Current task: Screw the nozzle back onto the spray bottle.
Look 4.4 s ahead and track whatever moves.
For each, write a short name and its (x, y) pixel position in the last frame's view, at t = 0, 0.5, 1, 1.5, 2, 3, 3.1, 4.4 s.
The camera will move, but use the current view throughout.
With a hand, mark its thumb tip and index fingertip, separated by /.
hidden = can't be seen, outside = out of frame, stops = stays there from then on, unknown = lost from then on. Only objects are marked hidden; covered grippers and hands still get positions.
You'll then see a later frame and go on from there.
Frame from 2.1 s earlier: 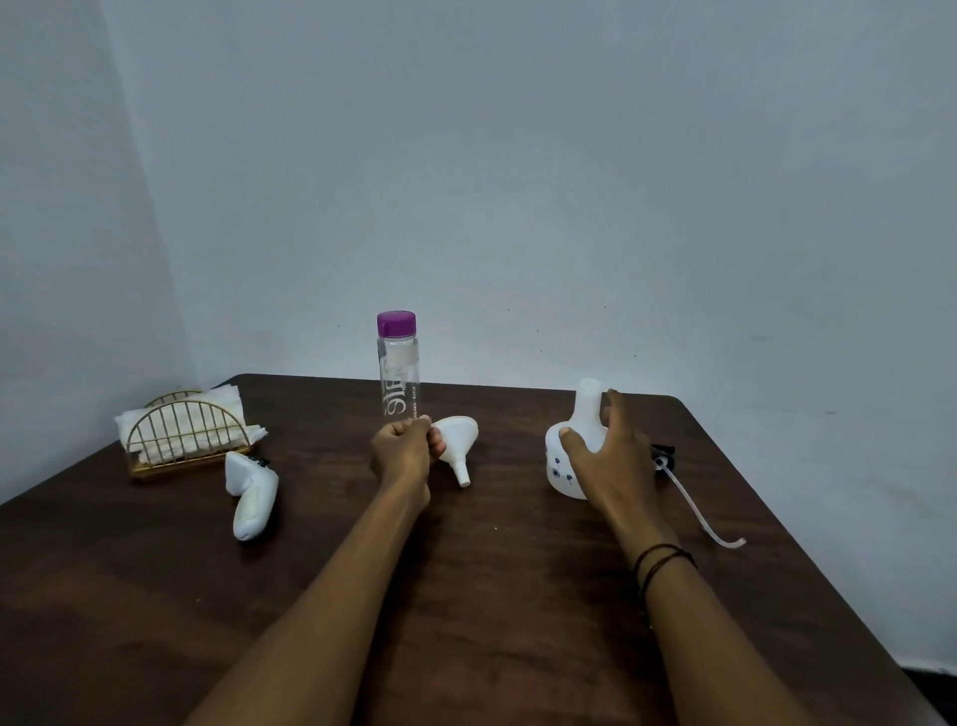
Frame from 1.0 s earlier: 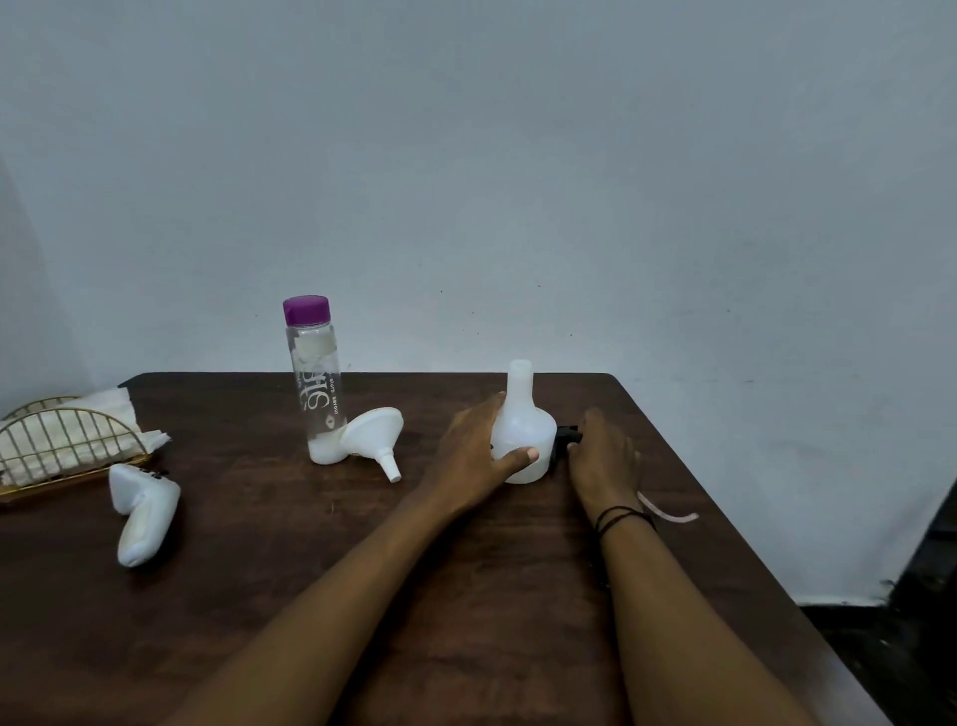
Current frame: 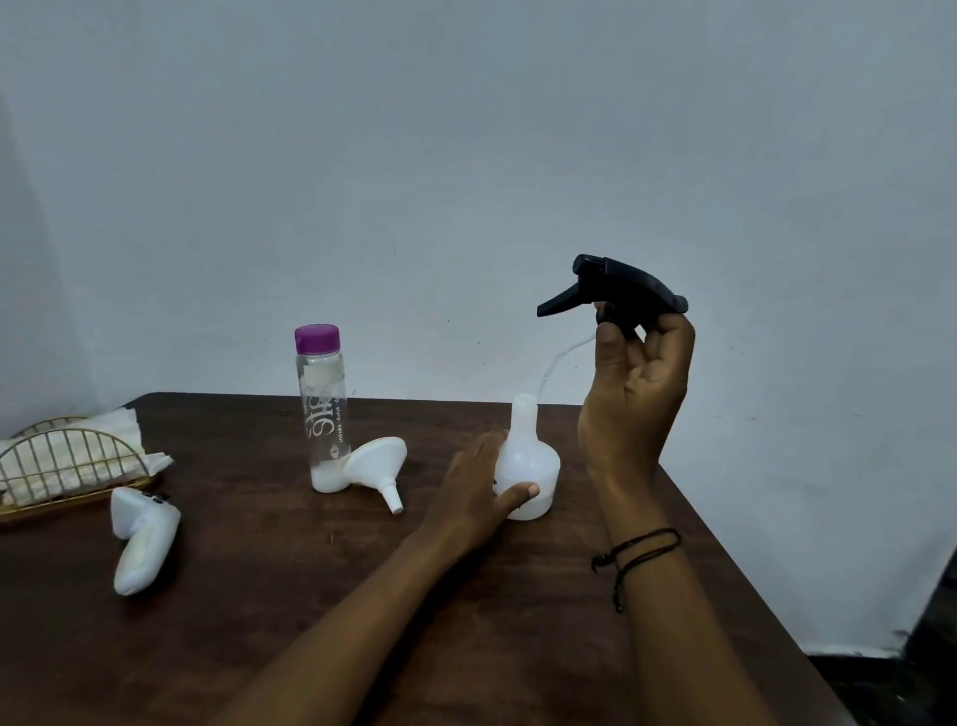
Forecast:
white spray bottle with blue flowers: (528, 470) (527, 470) (524, 470) (513, 470) stops
black trigger spray nozzle: (618, 289) (572, 302) (521, 347) (505, 374) (509, 371) (526, 369) stops
right hand: (607, 325)/(634, 307) (581, 329)/(604, 312) (534, 369)/(538, 349) (508, 399)/(512, 390) (511, 400)/(531, 395) (507, 392)/(516, 389) (505, 394)/(517, 386) (506, 396)/(534, 396)

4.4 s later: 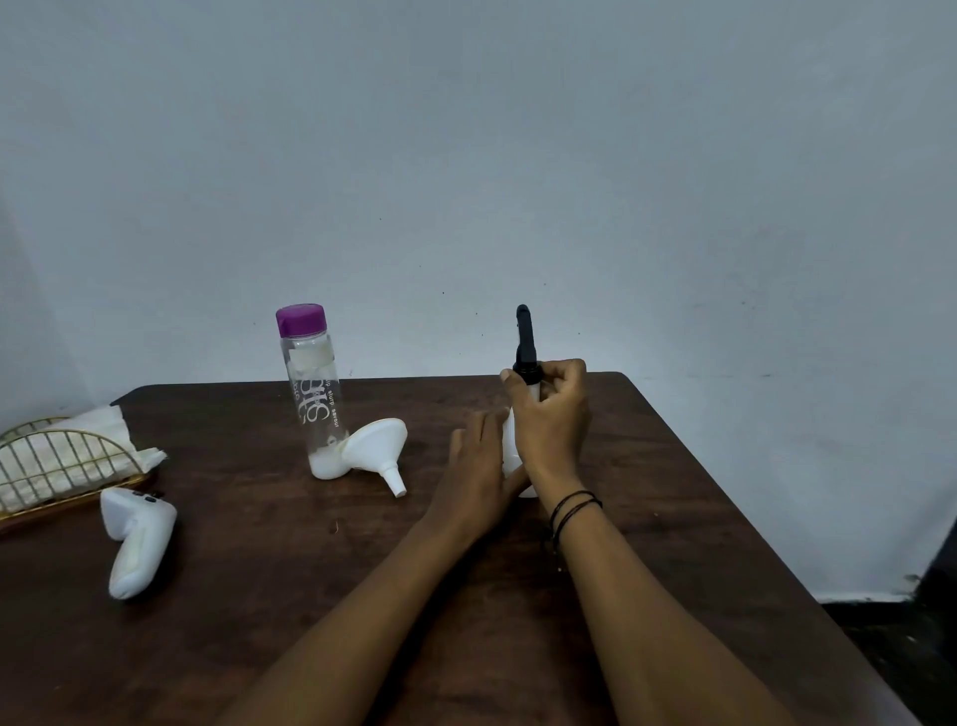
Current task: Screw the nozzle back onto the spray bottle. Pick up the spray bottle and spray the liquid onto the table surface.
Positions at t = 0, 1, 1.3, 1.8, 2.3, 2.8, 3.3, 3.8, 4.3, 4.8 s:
white spray bottle with blue flowers: (513, 448) (513, 445) (506, 445) (503, 447) (504, 451) (520, 408) (564, 502) (731, 586) (730, 582) (656, 550)
black trigger spray nozzle: (526, 344) (530, 340) (523, 342) (524, 343) (521, 345) (526, 353) (539, 363) (564, 464) (542, 491) (515, 435)
left hand: (535, 457)/(507, 411) (540, 457)/(502, 398) (541, 466)/(499, 421) (550, 463)/(496, 425) (538, 464)/(507, 440) (542, 471)/(517, 439) (418, 418)/(431, 396) (383, 410)/(393, 405) (395, 417)/(403, 423) (405, 418)/(412, 426)
right hand: (507, 369)/(537, 368) (507, 366)/(517, 363) (505, 370)/(504, 373) (505, 369)/(512, 367) (502, 371)/(505, 374) (487, 373)/(544, 356) (508, 399)/(510, 392) (558, 529)/(576, 527) (545, 566)/(562, 539) (504, 492)/(490, 468)

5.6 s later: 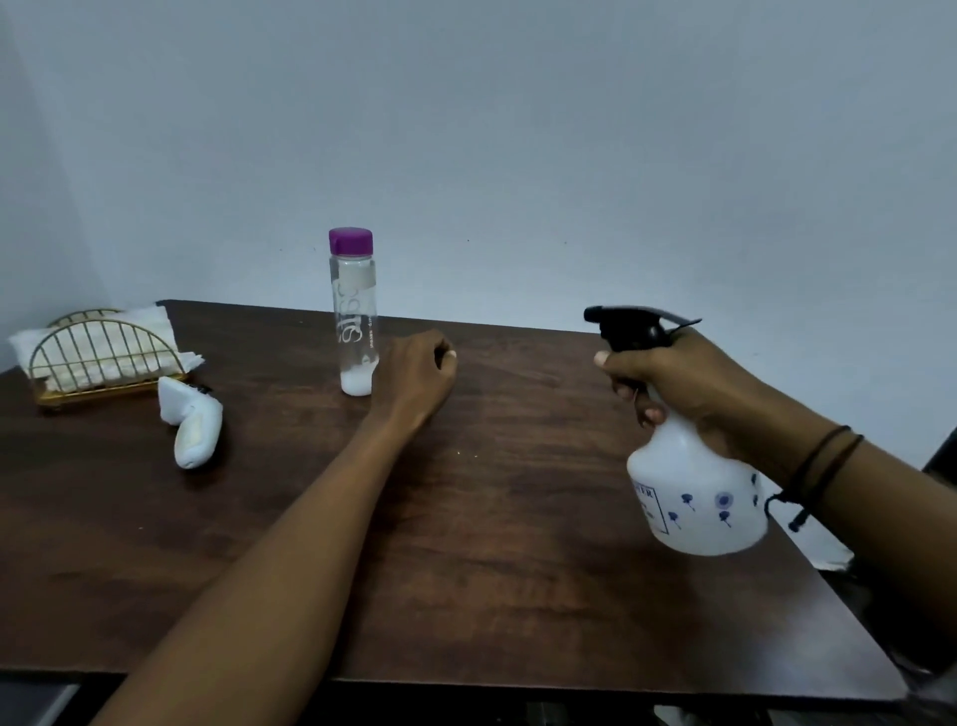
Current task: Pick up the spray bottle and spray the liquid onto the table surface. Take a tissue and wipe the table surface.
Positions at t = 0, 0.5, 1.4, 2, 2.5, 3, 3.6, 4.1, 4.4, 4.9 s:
white spray bottle with blue flowers: (694, 485) (706, 486) (715, 461) (714, 450) (613, 388) stops
black trigger spray nozzle: (636, 328) (583, 370) (564, 378) (573, 361) (633, 278) (630, 297) stops
white folded tissue: (94, 340) (94, 340) (94, 340) (94, 340) (94, 340) (94, 340) (94, 340) (94, 340) (94, 340) (100, 321)
left hand: (448, 351)/(450, 359) (455, 354)/(455, 362) (457, 353)/(457, 360) (458, 352)/(460, 359) (458, 352)/(460, 359) (462, 355)/(463, 364) (360, 319)/(364, 316) (55, 305)/(61, 296) (26, 328)/(6, 323) (33, 325)/(38, 333)
right hand: (597, 357)/(592, 350) (557, 406)/(542, 376) (555, 423)/(554, 405) (564, 411)/(550, 379) (595, 291)/(601, 295) (598, 309)/(632, 315) (359, 349)/(363, 348) (181, 318)/(177, 324) (192, 333)/(168, 327) (182, 322)/(172, 316)

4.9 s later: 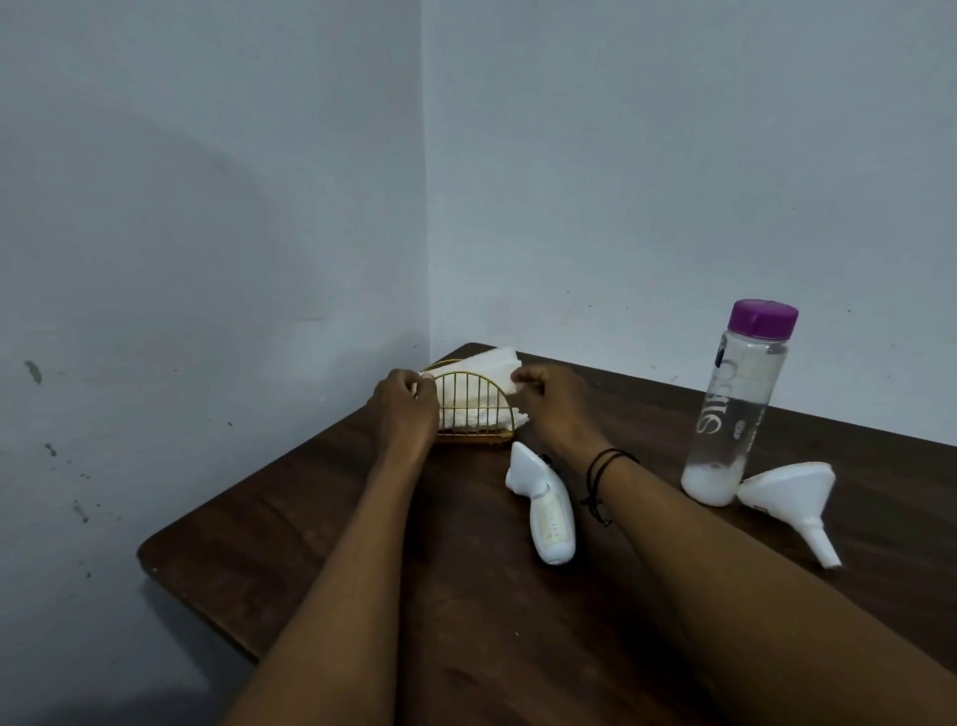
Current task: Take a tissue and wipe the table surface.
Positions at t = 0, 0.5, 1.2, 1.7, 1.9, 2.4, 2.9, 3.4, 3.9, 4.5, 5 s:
white folded tissue: (473, 377) (546, 347) outside outside outside outside outside outside outside outside outside
left hand: (422, 373)/(418, 377) (480, 376)/(474, 370) (643, 494)/(623, 494) (809, 531)/(787, 530) (936, 645)/(896, 642) outside/(954, 710) outside/(923, 671) (931, 647)/(935, 641) outside outside outside
right hand: (530, 384)/(517, 375) (591, 350)/(588, 345) outside outside outside/(945, 723) outside outside outside outside outside outside

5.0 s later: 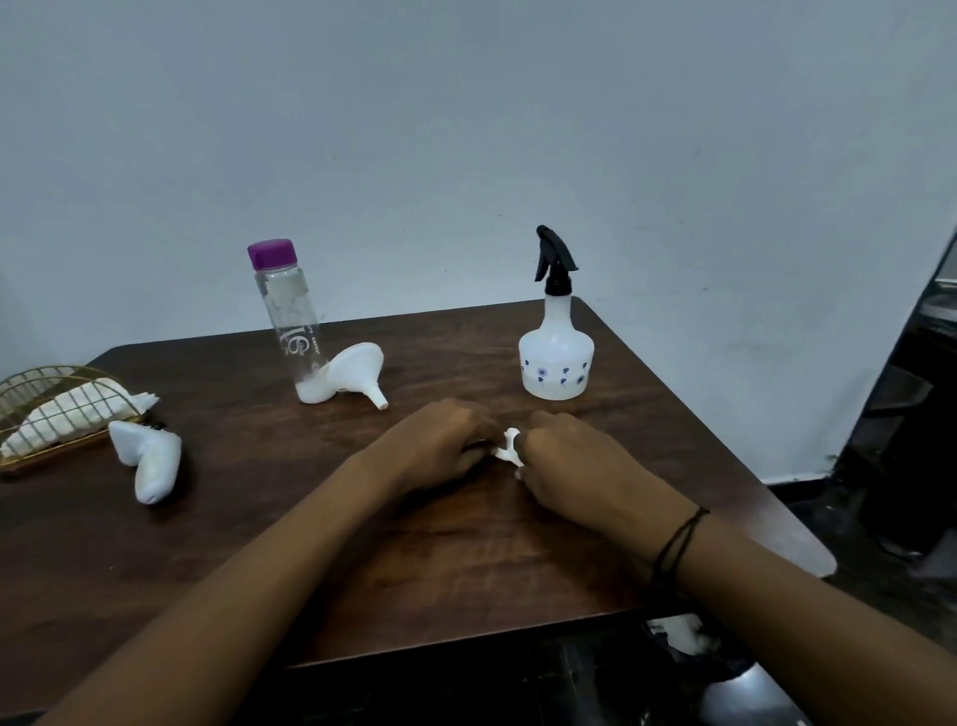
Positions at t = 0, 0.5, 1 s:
white folded tissue: (510, 448) (651, 419) (839, 426)
left hand: (482, 447)/(503, 445) (625, 408)/(630, 404) (803, 400)/(805, 384)
right hand: (515, 456)/(518, 442) (691, 422)/(666, 411) (900, 431)/(894, 427)

